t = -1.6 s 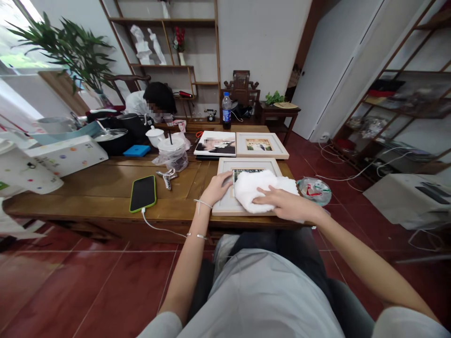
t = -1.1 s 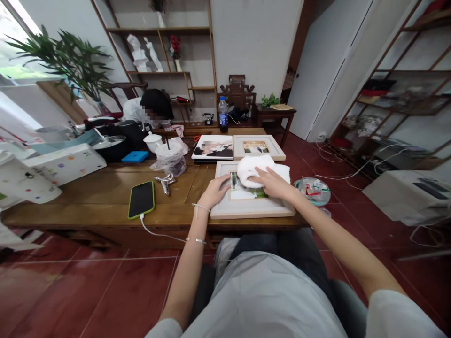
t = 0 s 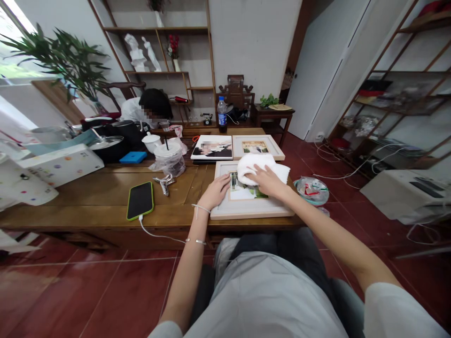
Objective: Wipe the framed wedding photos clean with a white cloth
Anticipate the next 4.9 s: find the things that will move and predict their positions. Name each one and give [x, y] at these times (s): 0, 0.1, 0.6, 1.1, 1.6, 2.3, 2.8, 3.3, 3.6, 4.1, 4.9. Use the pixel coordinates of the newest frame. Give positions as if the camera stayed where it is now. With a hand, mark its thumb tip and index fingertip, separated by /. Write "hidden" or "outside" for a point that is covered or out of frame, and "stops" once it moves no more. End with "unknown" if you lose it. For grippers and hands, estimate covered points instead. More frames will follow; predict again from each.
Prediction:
white cloth: [261, 170] [260, 163] [262, 203] [247, 195] [278, 191] [243, 163] [279, 163] [276, 199] [270, 162] [269, 200] [262, 179]
right hand: [263, 181]/[244, 175] [259, 177]/[242, 172] [276, 219]/[250, 216] [236, 212]/[224, 205] [284, 212]/[264, 206] [244, 172]/[229, 171] [282, 171]/[269, 172] [283, 211]/[261, 209] [272, 173]/[258, 161] [277, 215]/[251, 210] [268, 192]/[246, 190]

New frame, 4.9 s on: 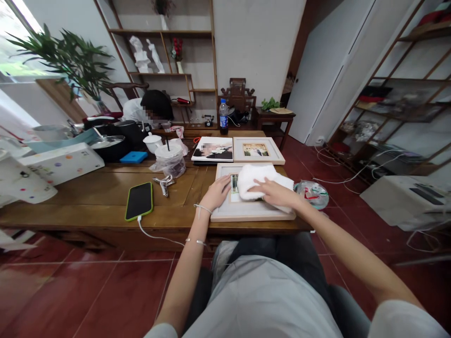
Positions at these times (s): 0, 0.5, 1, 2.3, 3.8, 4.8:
white cloth: [262, 182] [262, 183] [260, 180] [261, 206] [251, 184] [265, 152]
right hand: [268, 195]/[246, 192] [268, 199]/[246, 191] [265, 193]/[243, 190] [270, 220]/[244, 218] [248, 201]/[227, 195] [271, 170]/[252, 157]

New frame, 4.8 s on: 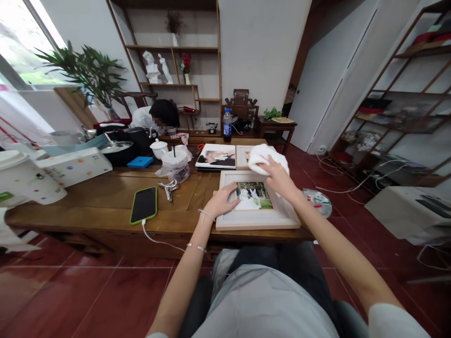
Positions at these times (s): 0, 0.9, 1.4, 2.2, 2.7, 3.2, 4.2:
white cloth: [267, 161] [281, 161] [252, 197] [266, 177] [270, 203] [266, 177] [263, 173]
left hand: [239, 200]/[239, 186] [237, 193]/[238, 182] [236, 189]/[236, 180] [237, 196]/[239, 186] stops
right hand: [272, 178]/[255, 165] [284, 175]/[268, 163] [260, 212]/[239, 214] [279, 187]/[259, 183] [280, 219]/[255, 205] [270, 192]/[251, 183] [261, 185]/[245, 177]

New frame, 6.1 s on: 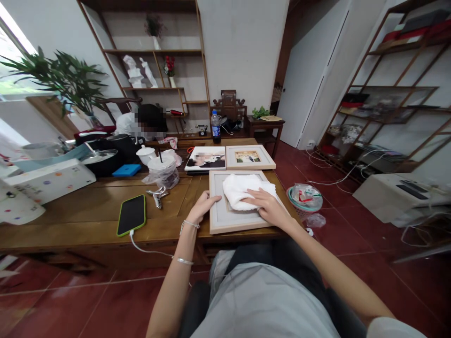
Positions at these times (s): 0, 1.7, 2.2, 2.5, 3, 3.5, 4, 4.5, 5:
white cloth: [249, 192] [273, 215] [273, 215] [273, 215] [273, 214] [267, 209] [307, 185] [255, 182] [252, 184]
light wood-framed garden wedding photo: [244, 200] [248, 152] stops
white bride and groom portrait: [206, 158] [206, 158] [206, 158] [208, 158] [206, 154] [208, 133] [224, 178] [233, 191] [241, 203]
left hand: [223, 196]/[217, 194] [231, 153]/[228, 155] [209, 155]/[201, 156] [195, 158]/[190, 162] [188, 151]/[185, 157] [186, 127]/[181, 134] [213, 162]/[202, 171] unknown
right hand: [263, 208]/[242, 201] [272, 158]/[272, 158] [271, 160]/[271, 153] [268, 179]/[264, 171] [274, 198]/[268, 189] [268, 221]/[259, 201] [315, 185]/[312, 177] [272, 187]/[265, 176] [255, 181]/[260, 172]

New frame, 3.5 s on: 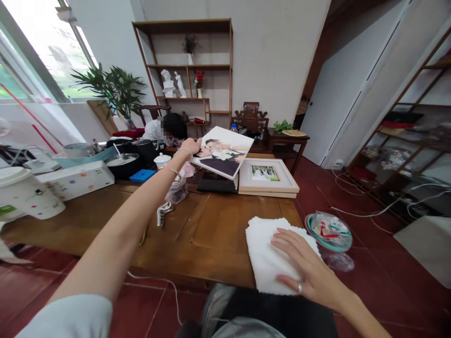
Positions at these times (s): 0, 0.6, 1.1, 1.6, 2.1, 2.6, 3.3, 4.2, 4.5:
white cloth: [280, 253] [339, 235] [269, 217] [264, 215] [272, 213] [265, 217] [251, 219] [197, 201] [205, 222]
white bride and groom portrait: [222, 152] [230, 219] [239, 237] [248, 256] stops
left hand: [201, 141]/[195, 147] [223, 185]/[210, 192] unknown
right hand: [281, 275]/[271, 244] [353, 241]/[348, 227] [290, 232]/[282, 216] [268, 218]/[276, 206] [278, 204]/[287, 211] [271, 206]/[273, 199] [265, 216]/[277, 198] [284, 243]/[282, 227] [286, 271]/[277, 249]

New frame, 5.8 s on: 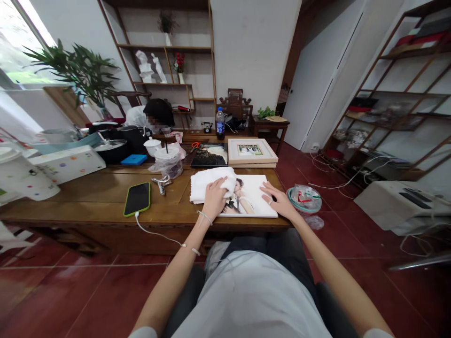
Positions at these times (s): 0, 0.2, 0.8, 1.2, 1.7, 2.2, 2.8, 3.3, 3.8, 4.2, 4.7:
white cloth: [212, 184] [212, 184] [210, 181] [210, 179] [203, 209] [211, 175] [207, 200] [209, 176] [209, 201] [210, 177] [213, 204]
left hand: [222, 197]/[231, 192] [221, 197]/[230, 191] [219, 188]/[225, 184] [220, 188]/[227, 184] [213, 219]/[224, 219] [224, 186]/[227, 182] [218, 212]/[223, 211] [225, 185]/[225, 182] [221, 213]/[227, 211] [227, 185]/[228, 182] [225, 223]/[229, 220]

